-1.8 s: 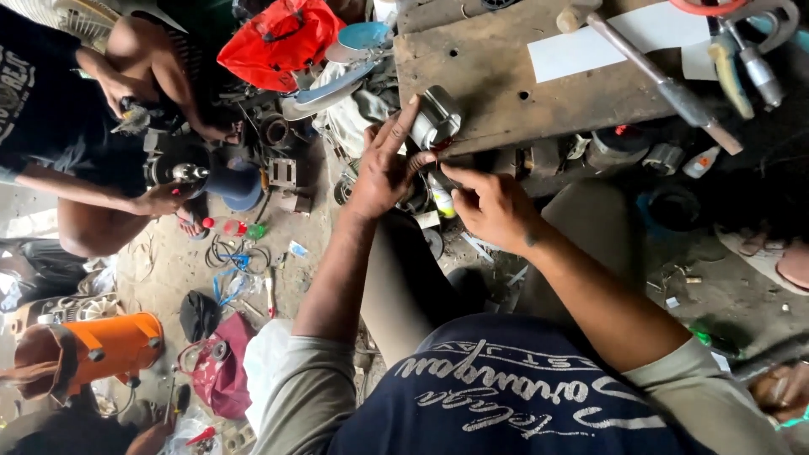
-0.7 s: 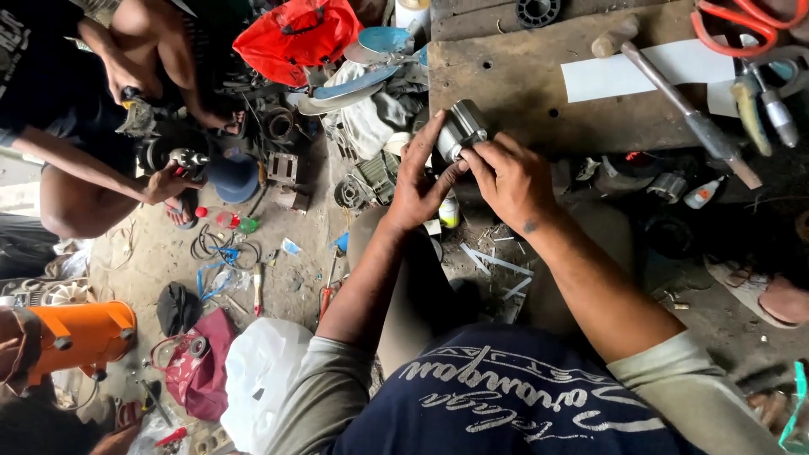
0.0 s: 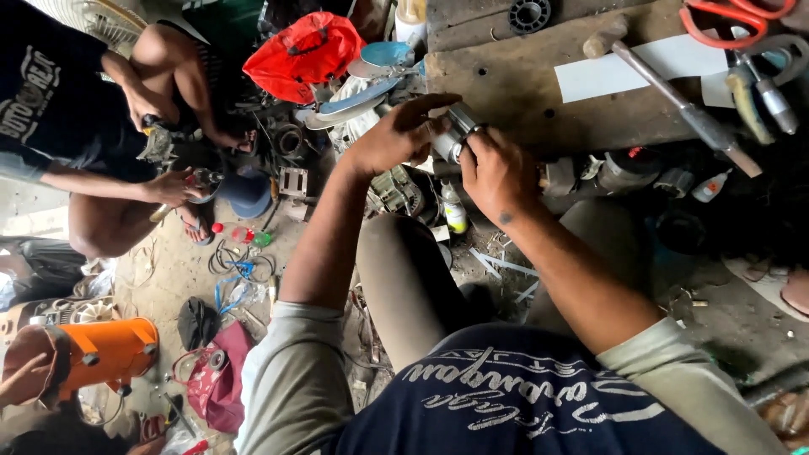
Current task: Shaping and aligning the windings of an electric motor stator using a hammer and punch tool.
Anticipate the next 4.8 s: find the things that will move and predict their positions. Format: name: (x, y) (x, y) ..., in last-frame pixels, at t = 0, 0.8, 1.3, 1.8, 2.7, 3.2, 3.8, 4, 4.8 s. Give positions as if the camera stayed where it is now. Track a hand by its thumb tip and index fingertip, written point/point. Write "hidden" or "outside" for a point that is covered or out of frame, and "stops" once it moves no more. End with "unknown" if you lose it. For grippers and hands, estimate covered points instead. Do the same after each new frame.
silver motor stator: (454, 131) (457, 129) (445, 133) (460, 125) (467, 107) (451, 131) (454, 143) stops
thin copper wire: hidden (486, 148) (473, 148) hidden hidden (464, 178) (469, 171) hidden hidden
left hand: (447, 124)/(453, 96) (441, 112)/(448, 94) (417, 129)/(401, 106) (462, 150)/(432, 114) (461, 123)/(440, 94) (462, 159)/(438, 122) (447, 175)/(441, 132) (467, 183)/(438, 128) (476, 171)/(441, 127)
right hand: (467, 150)/(471, 149) (507, 162)/(496, 152) (486, 141)/(488, 136) (482, 144)/(485, 139) (485, 184)/(479, 179) (485, 194)/(478, 184) (474, 202)/(461, 184) (470, 184)/(457, 176) (469, 155)/(482, 157)

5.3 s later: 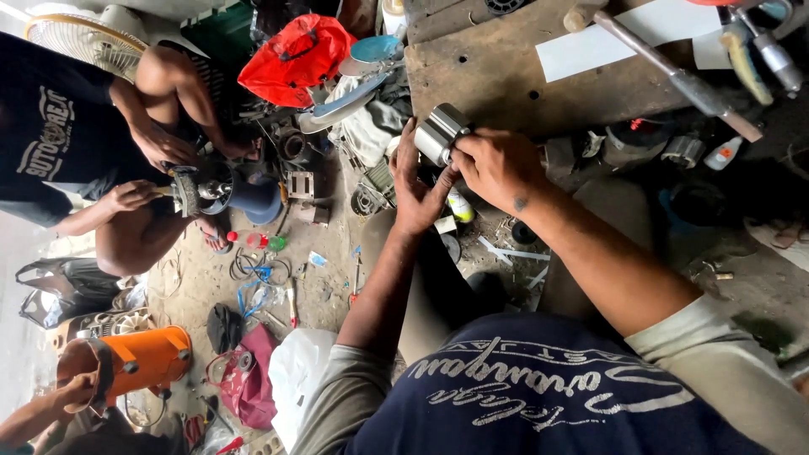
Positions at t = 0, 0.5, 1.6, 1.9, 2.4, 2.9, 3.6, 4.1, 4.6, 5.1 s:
silver motor stator: (442, 134) (445, 135) (444, 133) (447, 131) (442, 125) (452, 106) (447, 99) (441, 102) (435, 120) (443, 127)
thin copper wire: hidden hidden (505, 159) (474, 147) (467, 134) hidden hidden hidden hidden hidden
left hand: (464, 164)/(426, 122) (410, 145)/(398, 99) (434, 118)/(443, 91) (433, 116)/(435, 92) (402, 127)/(395, 104) (444, 123)/(427, 96) (439, 106)/(428, 89) (432, 120)/(420, 102) (431, 151)/(402, 109) (459, 160)/(412, 118)
right hand: (455, 150)/(466, 158) (458, 147)/(469, 148) (548, 175)/(540, 164) (500, 155)/(488, 147) (472, 135)/(474, 133) (475, 131)/(477, 127) (476, 161)/(466, 156) (460, 173)/(450, 157) (451, 182)/(442, 160) (456, 145)/(455, 140)

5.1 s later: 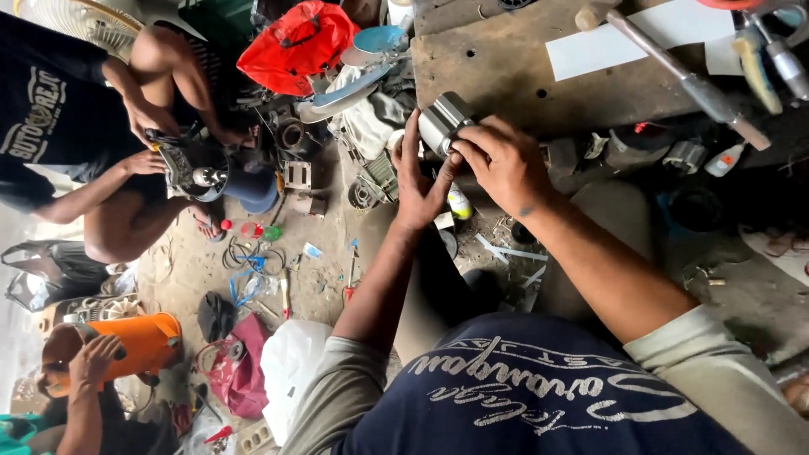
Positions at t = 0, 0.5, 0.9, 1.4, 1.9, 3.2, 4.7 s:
silver motor stator: (446, 124) (449, 124) (446, 120) (447, 124) (452, 133) (456, 128) (455, 108)
left hand: (461, 158)/(414, 113) (460, 156)/(415, 114) (459, 153)/(416, 111) (454, 156)/(412, 111) (433, 126)/(429, 99) (431, 134)/(436, 106) (448, 114)/(438, 94)
right hand: (459, 143)/(458, 137) (465, 138)/(471, 135) (468, 137)/(476, 139) (461, 141)/(463, 142) (470, 143)/(478, 143) (525, 172)/(524, 154) (488, 143)/(473, 126)

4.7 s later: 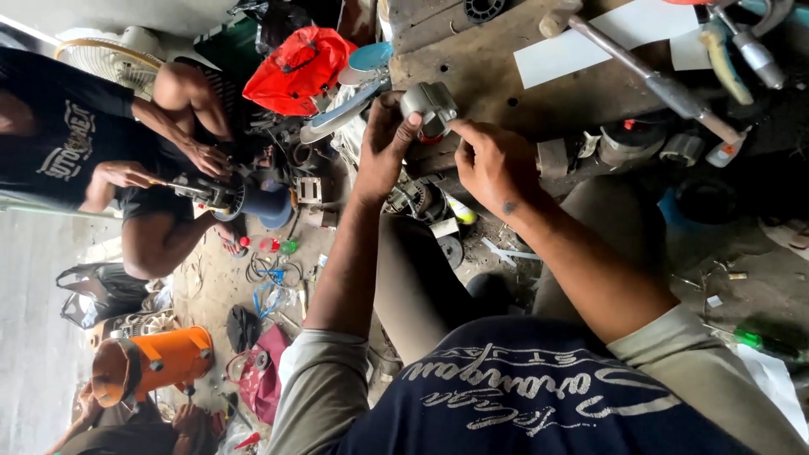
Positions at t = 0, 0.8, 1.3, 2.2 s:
silver motor stator: (429, 109) (427, 103) (423, 126) (439, 95)
thin copper wire: hidden (439, 155) (455, 161) hidden
left hand: (421, 115)/(413, 96) (422, 117)/(396, 100) (441, 147)/(398, 106) (445, 118)/(428, 89)
right hand: (465, 141)/(448, 125) (474, 167)/(455, 153) (475, 189)/(460, 160) (770, 324)/(770, 317)

